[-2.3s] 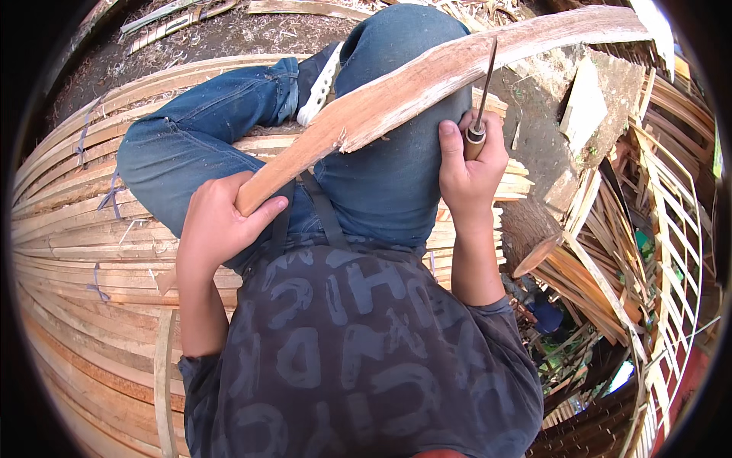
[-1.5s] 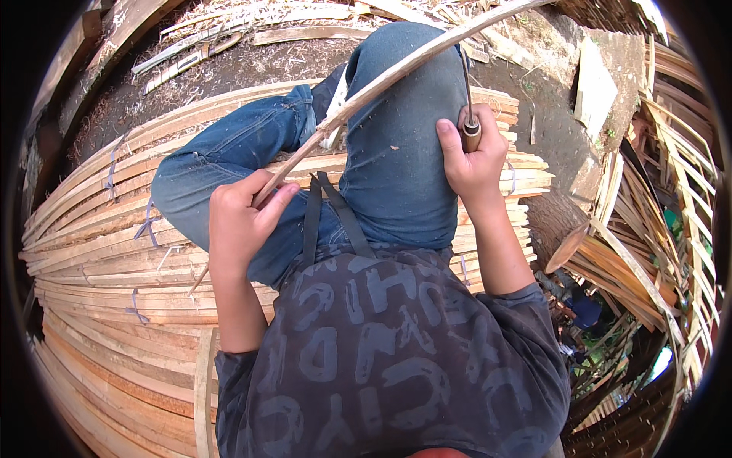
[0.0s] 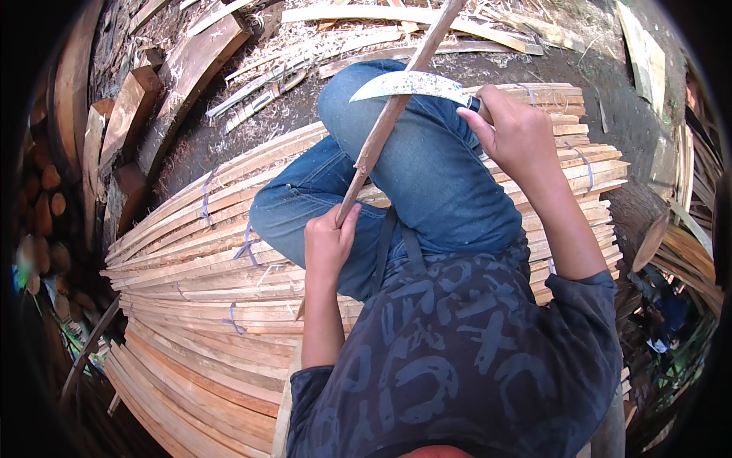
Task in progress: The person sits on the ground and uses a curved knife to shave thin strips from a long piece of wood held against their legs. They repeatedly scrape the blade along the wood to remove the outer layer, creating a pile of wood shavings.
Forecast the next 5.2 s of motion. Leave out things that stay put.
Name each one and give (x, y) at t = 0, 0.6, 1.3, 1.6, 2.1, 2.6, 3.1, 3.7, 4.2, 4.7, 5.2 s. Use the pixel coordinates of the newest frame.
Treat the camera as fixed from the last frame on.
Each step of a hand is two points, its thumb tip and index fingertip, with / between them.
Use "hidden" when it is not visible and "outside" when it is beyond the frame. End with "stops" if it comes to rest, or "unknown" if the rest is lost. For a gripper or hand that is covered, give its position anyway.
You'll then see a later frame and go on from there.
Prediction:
long wooden slat with notch: (382, 129) (389, 128) (391, 118) (386, 124) (390, 117) (393, 117) (393, 119) (400, 123) (398, 127) (416, 134) (419, 141)
curved knife with wooden handle: (440, 87) (528, 18) (398, 127) (424, 116) (494, 83) (444, 111) (457, 117) (429, 126) (408, 126) (491, 97) (465, 129)
left hand: (356, 206)/(349, 217) (360, 203)/(351, 215) (360, 204)/(352, 214) (359, 202)/(348, 219) (361, 201)/(348, 219) (362, 200)/(349, 218) (362, 201)/(349, 217) (366, 203)/(356, 213) (367, 204)/(361, 209) (370, 204)/(356, 221) (373, 208)/(363, 220)
right hand: (460, 112)/(488, 110) (535, 41)/(557, 52) (411, 155)/(432, 139) (429, 136)/(440, 128) (449, 116)/(464, 143) (527, 176)/(460, 212) (544, 179)/(467, 217) (525, 202)/(447, 250) (396, 203)/(409, 226) (487, 132)/(484, 135) (485, 165)/(489, 143)

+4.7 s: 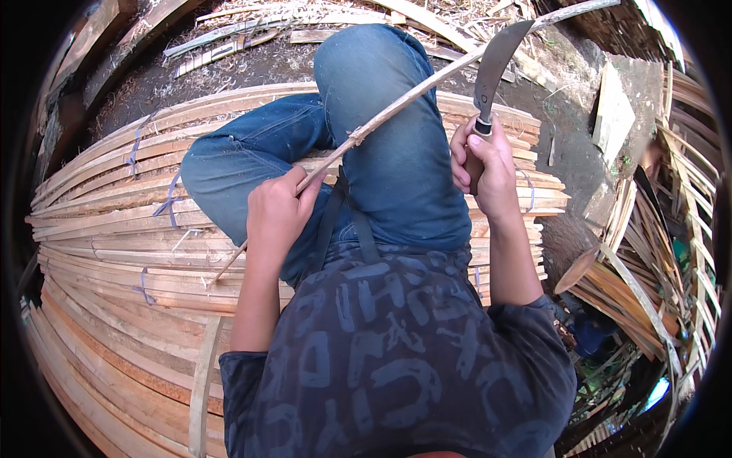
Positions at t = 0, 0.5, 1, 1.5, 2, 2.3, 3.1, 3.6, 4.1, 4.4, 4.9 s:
curved knife with wooden handle: (485, 96) (446, 120) (489, 98) (433, 131) (512, 85) (501, 96) (512, 91) (505, 93) (456, 103) (599, 92) (535, 88)
right hand: (471, 127)/(465, 130) (456, 159)/(466, 139) (495, 137)/(505, 122) (444, 170)/(457, 152) (509, 126)/(521, 113) (501, 140)/(513, 128) (513, 124)/(524, 117) (504, 125)/(517, 120) (466, 138)/(483, 128) (591, 122)/(595, 122) (533, 116)/(543, 109)

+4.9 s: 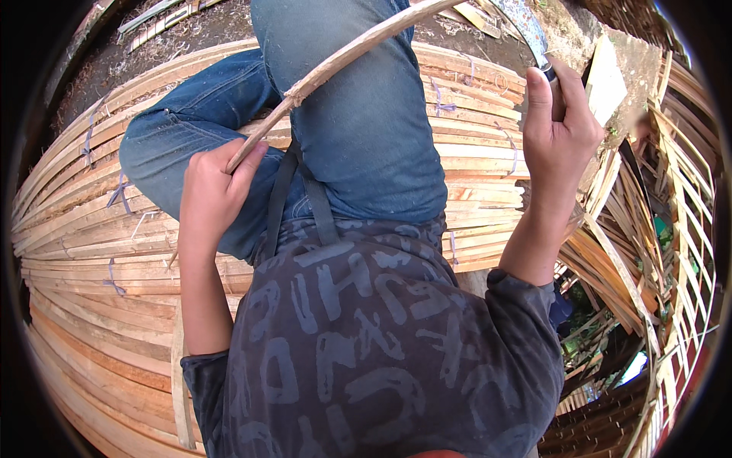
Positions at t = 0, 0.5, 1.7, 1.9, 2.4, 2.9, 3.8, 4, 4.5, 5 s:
long wooden slat with notch: (334, 63) (335, 60) (349, 64) (349, 66) (355, 70) (346, 58) (349, 45) (348, 44) (348, 43) (354, 47)
curved knife with wooden handle: (534, 37) (578, 38) (603, 42) (602, 44) (611, 56) (549, 48) (554, 24) (597, 29) (515, 19) (579, 10)
right hand: (530, 69)/(544, 64) (565, 69)/(572, 69) (588, 76)/(596, 81) (596, 84)/(601, 85) (604, 89)/(610, 94) (534, 87)/(537, 88) (548, 59)/(559, 82) (590, 63)/(591, 89) (509, 53)/(532, 78) (571, 41)/(578, 70)

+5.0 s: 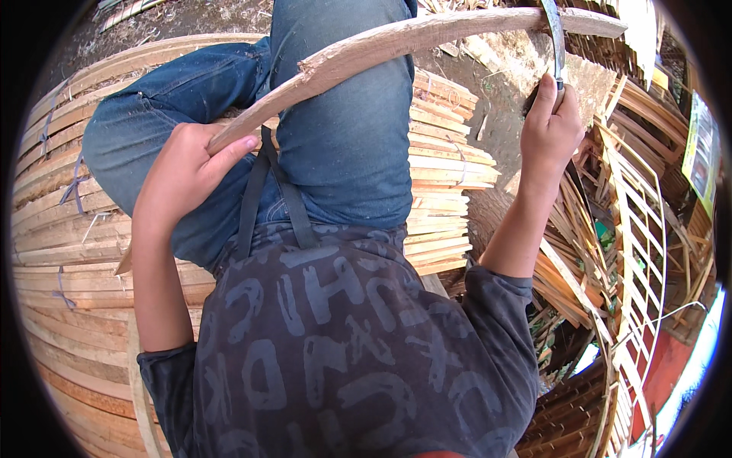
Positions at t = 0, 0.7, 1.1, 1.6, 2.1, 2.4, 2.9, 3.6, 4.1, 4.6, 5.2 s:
long wooden slat with notch: (355, 55) (349, 53) (357, 46) (368, 47) (393, 44) (380, 48) (384, 54) (307, 31) (279, 25) (287, 22) (292, 20)
curved knife with wooden handle: (558, 50) (478, 52) (475, 37) (474, 38) (576, 39) (462, 49) (571, 77) (436, 44) (384, 34) (427, 19) (472, 16)
left hand: (251, 138)/(218, 158) (246, 139)/(216, 157) (258, 132)/(238, 143) (266, 133)/(243, 142) (281, 127)/(246, 145) (277, 131)/(241, 149) (277, 135)/(239, 150) (193, 127)/(170, 146) (190, 115)/(172, 135) stops
right hand: (546, 75)/(545, 98) (480, 88)/(504, 106) (476, 74)/(501, 91) (472, 76)/(501, 92) (568, 64)/(576, 87) (482, 79)/(509, 95) (561, 101)/(548, 115) (428, 67)/(401, 86) (377, 73)/(384, 67) (425, 51)/(440, 63) (461, 49)/(474, 66)

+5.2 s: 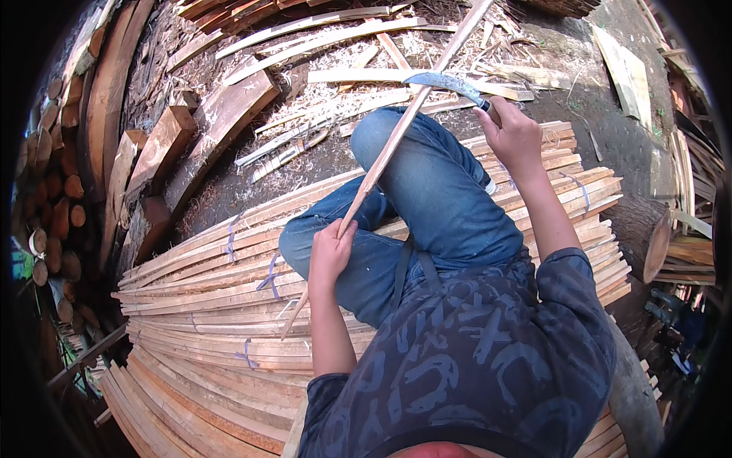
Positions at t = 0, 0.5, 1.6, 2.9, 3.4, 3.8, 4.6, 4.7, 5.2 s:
curved knife with wooden handle: (463, 88) (442, 123) (446, 104) (486, 53) (425, 137) (481, 63) (477, 69) (454, 88) (484, 56)
right hand: (475, 114)/(493, 117) (459, 141)/(477, 137) (457, 131)/(469, 146) (500, 69)/(523, 75) (448, 147)/(470, 141) (497, 87)/(518, 94) (489, 91)/(513, 97) (472, 111)/(497, 111) (495, 80)/(519, 87)

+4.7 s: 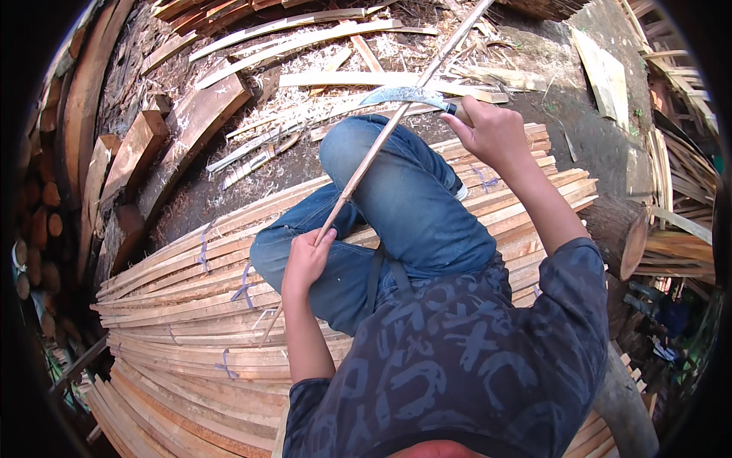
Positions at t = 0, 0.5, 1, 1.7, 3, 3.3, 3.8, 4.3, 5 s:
long wooden slat with notch: (367, 159) (369, 159) (380, 157) (373, 160) (356, 167) (351, 168) (348, 169) (347, 168) (351, 156)
curved knife with wooden handle: (426, 96) (458, 62) (482, 60) (474, 65) (594, 51) (448, 104) (369, 148) (363, 153) (403, 104)
left hand: (332, 231)/(322, 249) (336, 229)/(326, 246) (337, 229)/(326, 246) (336, 231)/(325, 248) (321, 240)/(311, 260) (319, 241)/(308, 263) (316, 235)/(307, 259) (316, 230)/(310, 252) (317, 228)/(310, 253)
right hand: (444, 119)/(469, 119) (469, 87)/(493, 94) (491, 78)/(513, 87) (484, 94)/(505, 105) (587, 67)/(594, 89) (461, 123)/(480, 135) (387, 166)/(401, 162) (380, 169)/(398, 165) (414, 131)/(438, 131)

